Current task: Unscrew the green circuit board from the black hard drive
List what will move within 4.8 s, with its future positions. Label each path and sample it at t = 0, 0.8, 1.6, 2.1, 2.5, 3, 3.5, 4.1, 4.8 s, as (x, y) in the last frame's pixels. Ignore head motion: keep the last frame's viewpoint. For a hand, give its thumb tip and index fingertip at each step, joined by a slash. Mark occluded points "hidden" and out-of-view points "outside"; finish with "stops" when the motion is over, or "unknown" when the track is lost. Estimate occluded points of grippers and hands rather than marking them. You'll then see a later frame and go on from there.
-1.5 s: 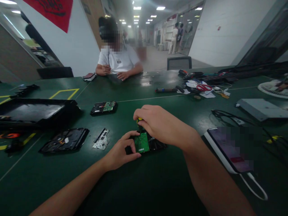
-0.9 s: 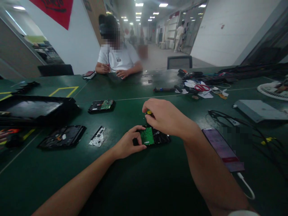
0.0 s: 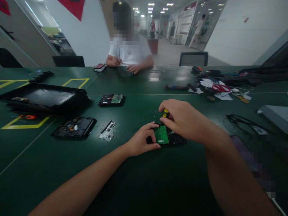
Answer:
black hard drive with green circuit board: (167, 134) (166, 136) (153, 137) stops
yellow and black screwdriver: (165, 114) (174, 110) (165, 108) (160, 112) (164, 110) (162, 110) (156, 115) (155, 116) (162, 110)
left hand: (159, 148)/(154, 143) (161, 150)/(156, 133) (171, 166)/(170, 164) (173, 172)/(174, 156) (170, 167)/(171, 151) (169, 167)/(171, 152) stops
right hand: (165, 117)/(161, 114) (175, 114)/(175, 114) (165, 113)/(164, 113) (160, 113)/(156, 111) (160, 112)/(159, 111) (159, 112)/(159, 113) (155, 116)/(154, 116) (157, 117)/(155, 116) (158, 112)/(158, 111)

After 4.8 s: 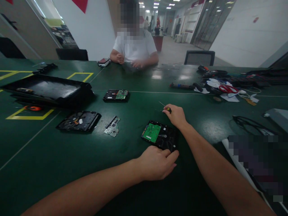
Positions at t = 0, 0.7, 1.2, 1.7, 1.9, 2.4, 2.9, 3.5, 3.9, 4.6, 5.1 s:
black hard drive with green circuit board: (160, 136) (160, 136) (160, 136) (160, 136) (160, 136) (161, 137) (161, 139) (165, 144) (166, 143) (166, 150) (166, 150)
yellow and black screwdriver: (168, 108) (168, 108) (165, 110) (169, 108) (171, 110) (178, 119) (179, 126) (184, 136) (180, 134) (182, 131) (182, 130)
left hand: (175, 165)/(178, 152) (175, 165)/(178, 152) (175, 165)/(177, 153) (177, 167)/(176, 155) (175, 159)/(172, 156) (171, 147)/(159, 124) (174, 154)/(159, 123) (166, 144)/(162, 123) (160, 133)/(154, 123) (166, 145)/(166, 126) (166, 143)/(163, 129)
right hand: (164, 110)/(164, 109) (167, 108)/(165, 107) (166, 111)/(162, 110) (164, 108)/(166, 110) (165, 109)/(167, 110) (170, 119)/(170, 120) (173, 125)/(172, 126) (178, 137)/(179, 139) (173, 132)/(172, 135) (174, 131)/(173, 132) (173, 130)/(172, 129)

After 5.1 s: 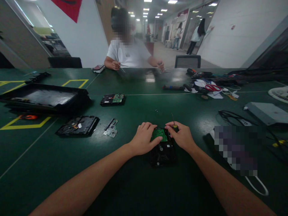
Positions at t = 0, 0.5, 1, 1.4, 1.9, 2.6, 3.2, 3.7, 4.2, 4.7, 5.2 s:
black hard drive with green circuit board: (162, 145) (162, 145) (162, 145) (162, 145) (162, 145) (163, 146) (155, 139) stops
yellow and black screwdriver: (175, 126) (174, 126) (170, 126) (171, 126) (172, 126) (174, 149) (167, 143) (175, 123) (173, 111) (177, 110) (176, 112)
left hand: (162, 138)/(159, 126) (161, 138)/(158, 128) (161, 136)/(158, 129) (161, 137)/(158, 128) (161, 137)/(158, 128) (160, 137)/(158, 128) (155, 131)/(153, 123) stops
right hand: (167, 126)/(166, 126) (164, 130)/(165, 129) (163, 130)/(162, 131) (162, 130)/(162, 130) (164, 129)/(163, 128) (179, 171)/(166, 129) (166, 156)/(164, 139) (172, 130)/(174, 124) (172, 114)/(175, 111) (174, 112)/(180, 107) (170, 114)/(179, 103)

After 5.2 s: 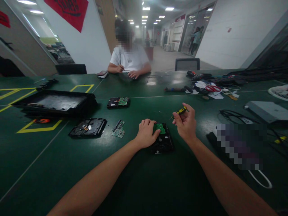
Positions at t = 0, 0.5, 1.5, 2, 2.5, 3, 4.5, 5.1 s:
yellow and black screwdriver: (180, 112) (174, 114) (171, 115) stops
right hand: (174, 114)/(182, 104) (170, 117)/(179, 104) (168, 119)/(175, 105) (167, 119)/(174, 105) (167, 120)/(174, 106) stops

